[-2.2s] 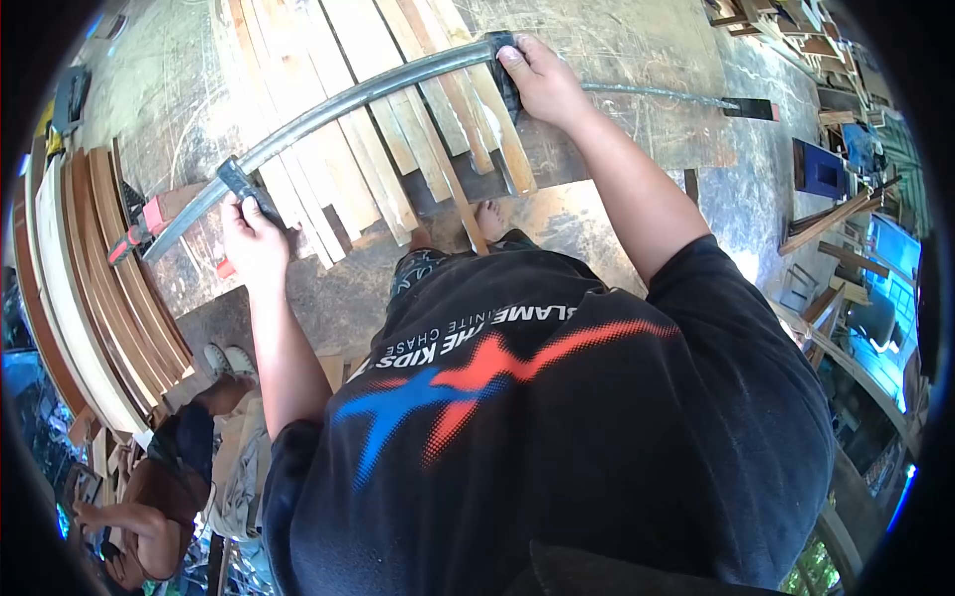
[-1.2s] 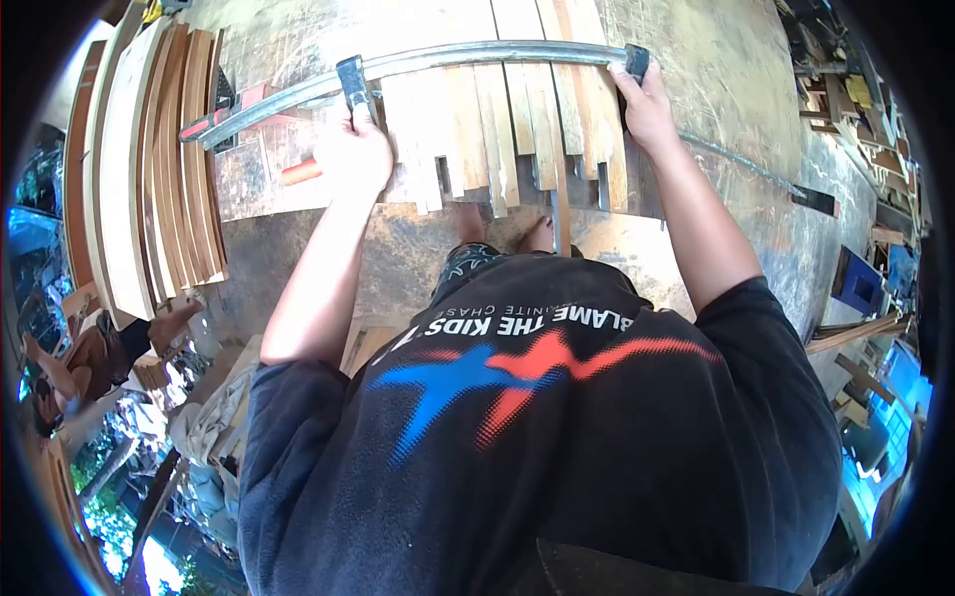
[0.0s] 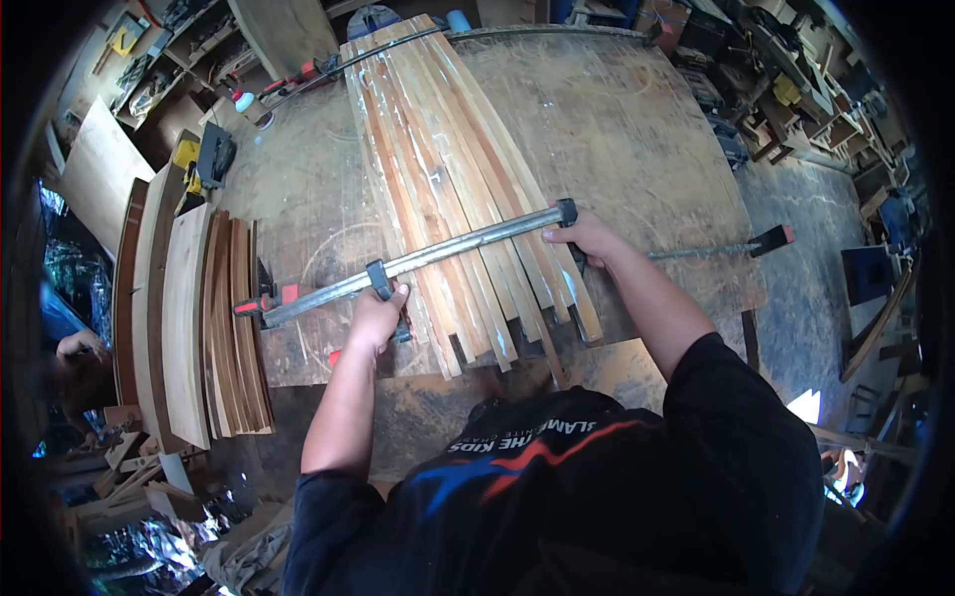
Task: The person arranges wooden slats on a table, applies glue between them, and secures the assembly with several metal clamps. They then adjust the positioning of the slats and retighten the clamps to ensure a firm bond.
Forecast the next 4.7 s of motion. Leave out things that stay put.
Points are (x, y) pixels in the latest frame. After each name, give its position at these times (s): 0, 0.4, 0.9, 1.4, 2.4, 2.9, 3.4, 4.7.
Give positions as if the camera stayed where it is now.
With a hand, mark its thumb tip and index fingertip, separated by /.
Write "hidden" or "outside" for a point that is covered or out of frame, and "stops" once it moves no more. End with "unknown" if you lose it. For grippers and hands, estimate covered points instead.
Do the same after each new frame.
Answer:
metal F-clamp with red handle: (425, 258) (428, 247) (423, 253) (430, 263) (460, 239) (635, 118) (654, 143) (655, 143)
bundle of glued wooden slats: (455, 179) (455, 179) (455, 179) (455, 179) (455, 179) (455, 179) (455, 179) (490, 170)
left hand: (406, 285)/(403, 293) (408, 278)/(408, 291) (408, 286)/(406, 294) (408, 294)/(410, 297) (419, 278)/(402, 296) (641, 122)/(619, 123) (670, 140)/(656, 132) (427, 123)/(422, 125)
right hand: (546, 238)/(545, 211) (545, 229)/(543, 208) (544, 231)/(542, 212) (543, 230)/(540, 217) (630, 213)/(619, 193) (734, 196)/(730, 199) (723, 171)/(729, 163) (533, 138)/(540, 113)

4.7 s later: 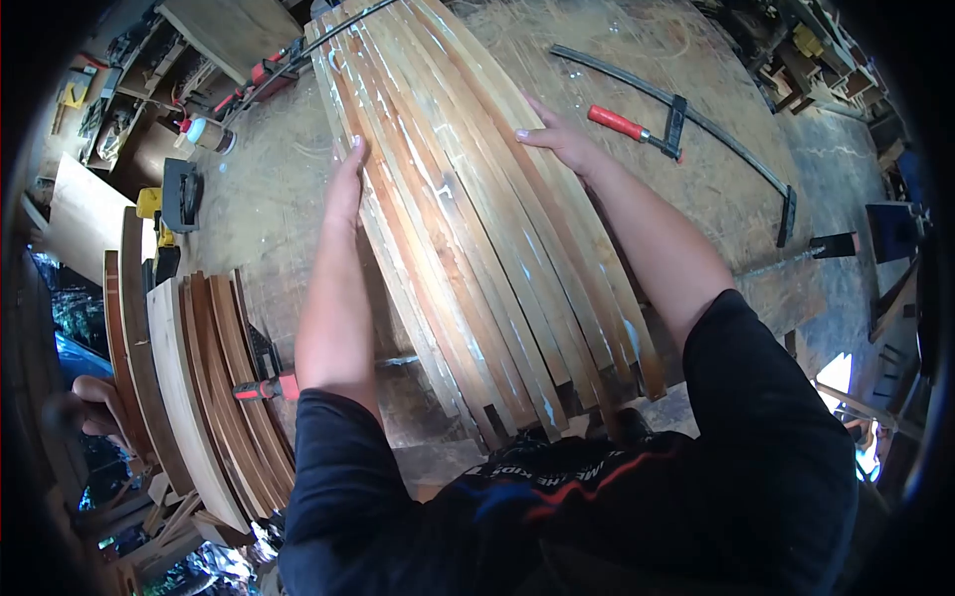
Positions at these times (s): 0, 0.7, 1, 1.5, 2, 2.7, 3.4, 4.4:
metal F-clamp with red handle: (694, 118) (694, 118) (694, 118) (694, 118) (694, 118) (663, 67) (597, 116) (477, 237)
bundle of glued wooden slats: (460, 186) (488, 169) (471, 192) (457, 211) (524, 428) stops
left hand: (361, 140)/(363, 136) (399, 107)/(394, 101) (400, 106)/(397, 91) (395, 106)/(386, 96) (366, 115)/(362, 121) (413, 477)/(404, 465) (543, 471)/(451, 427) (427, 304)/(401, 318)
right hand: (512, 137)/(521, 92) (561, 124)/(575, 89) (566, 133)/(581, 92) (567, 126)/(585, 83) (604, 113)/(618, 106) (747, 113)/(756, 101) (845, 224)/(847, 167) (648, 263)/(664, 237)

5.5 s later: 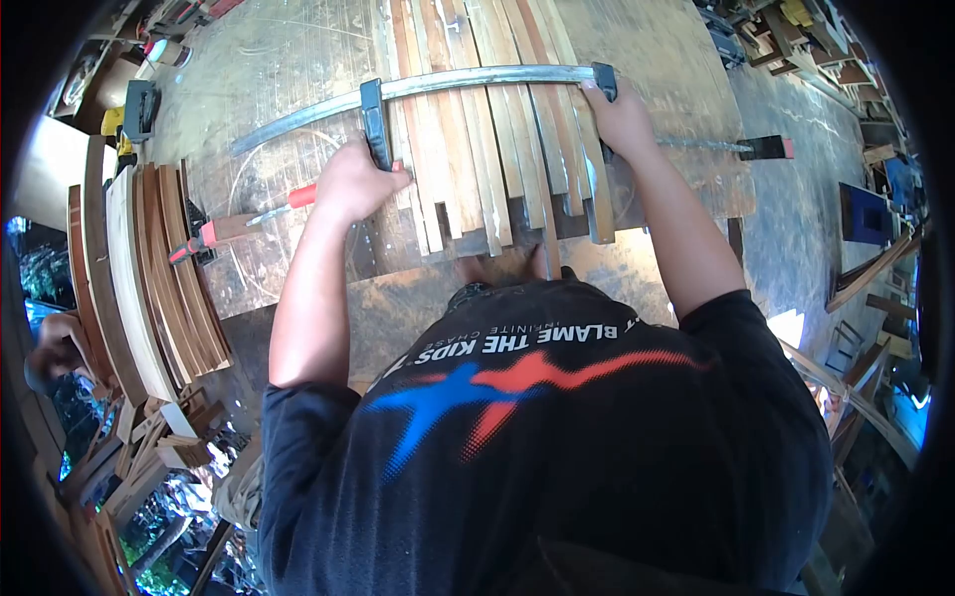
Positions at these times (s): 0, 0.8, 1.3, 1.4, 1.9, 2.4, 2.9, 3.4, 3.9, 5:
metal F-clamp with red handle: (433, 82) (378, 85) (409, 79) (417, 87) (412, 64) (414, 55) (436, 65) (431, 71) (436, 89) (422, 99)
left hand: (401, 170)/(373, 161) (268, 183)/(265, 208) (267, 176)/(271, 202) (276, 170)/(285, 198) (272, 130)/(276, 175) (326, 122)/(309, 161) (378, 110)/(356, 137) (378, 113)/(354, 139) (377, 134)/(363, 155) (371, 178)/(372, 163)
right hand: (585, 81)/(606, 88) (600, 108)/(614, 95) (642, 145)/(649, 141) (646, 159)/(655, 151) (646, 154)/(648, 154) (598, 86)/(597, 75) (593, 79)/(600, 74) (587, 78)/(602, 58) (577, 79)/(592, 65) (563, 89)/(593, 68)

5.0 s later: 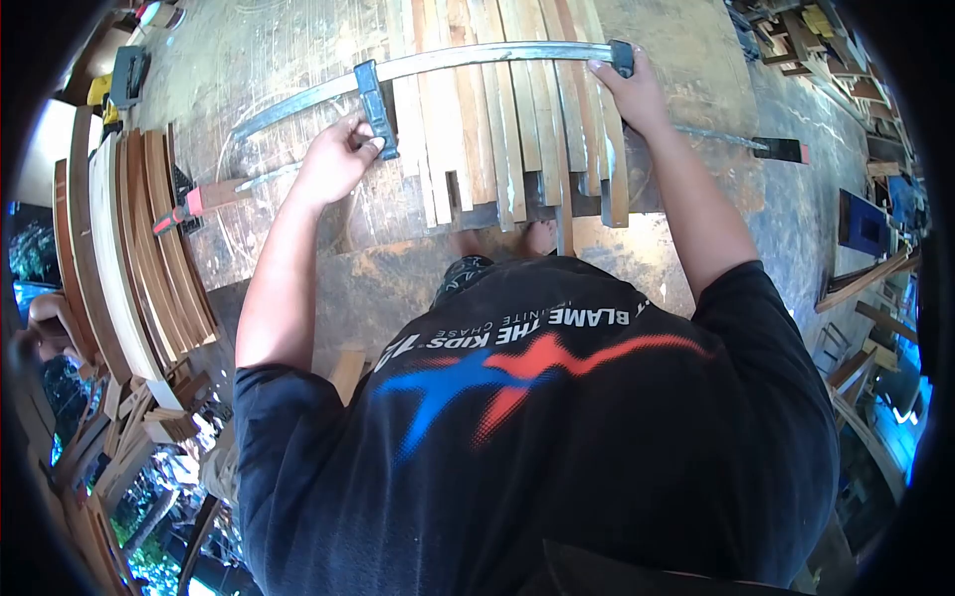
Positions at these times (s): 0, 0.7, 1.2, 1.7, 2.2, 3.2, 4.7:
metal F-clamp with red handle: (433, 61) (413, 66) (373, 97) (372, 102) (403, 73) (461, 57) (452, 58)
left hand: (375, 142)/(376, 126) (339, 181)/(338, 159) (304, 186)/(303, 170) (314, 174)/(321, 170) (314, 166)/(324, 165) (328, 171)/(328, 158) (329, 180)/(330, 164)
right hand: (588, 64)/(619, 47) (593, 51)/(593, 55) (594, 55)/(590, 52) (596, 53)/(593, 54) (599, 55)/(595, 52) (596, 55)/(590, 53) (609, 46)/(612, 60)

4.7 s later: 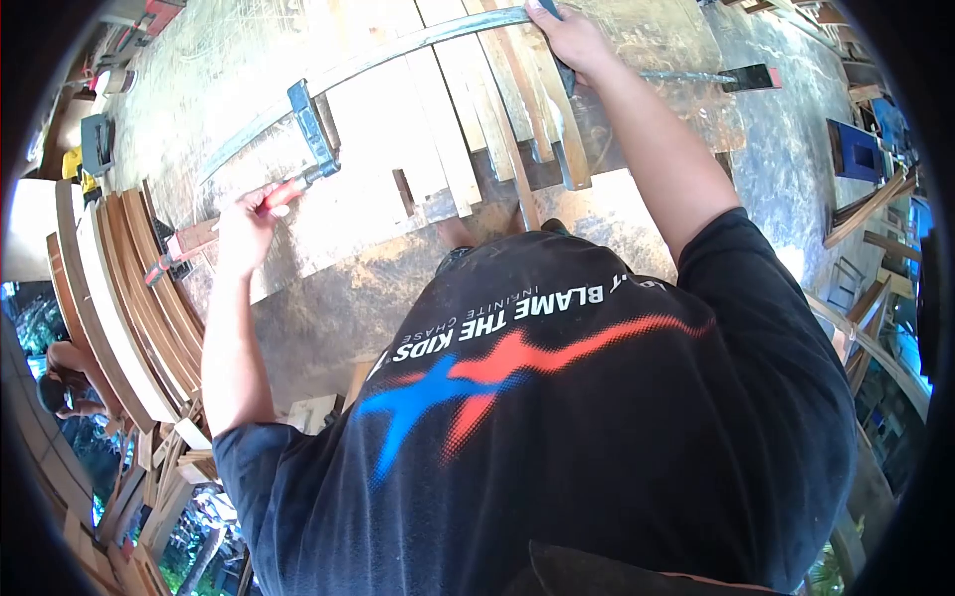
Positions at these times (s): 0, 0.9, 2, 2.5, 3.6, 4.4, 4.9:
left hand: (285, 204)/(285, 187) (290, 208)/(281, 190) (299, 195)/(282, 194) (293, 184)/(281, 185) (299, 201)/(277, 195) (311, 199)/(283, 193) (310, 198)/(277, 193)
right hand: (531, 7)/(543, 21) outside/(536, 2) outside/(532, 14) stops

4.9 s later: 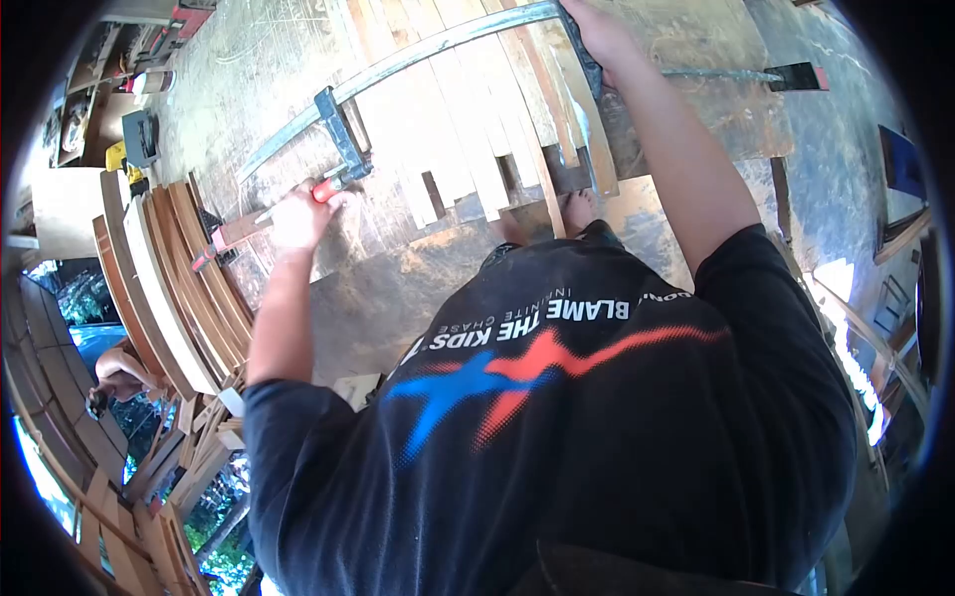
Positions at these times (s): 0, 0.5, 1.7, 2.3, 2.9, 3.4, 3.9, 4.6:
metal F-clamp with red handle: (395, 64) (397, 63) (371, 75) (398, 59) (399, 60) (402, 58) (391, 65) (399, 59)
left hand: (347, 196)/(316, 190) (353, 191)/(329, 194) (346, 189)/(325, 183) (348, 196)/(325, 194) (353, 200)/(343, 196) (342, 198)/(336, 187) (346, 186)/(330, 185) (358, 186)/(334, 173)
right hand: outside/(550, 5) outside (353, 146)/(320, 97) (352, 154)/(322, 89) (354, 148)/(319, 90) (354, 144)/(324, 88) (349, 144)/(321, 89) (352, 141)/(325, 81)

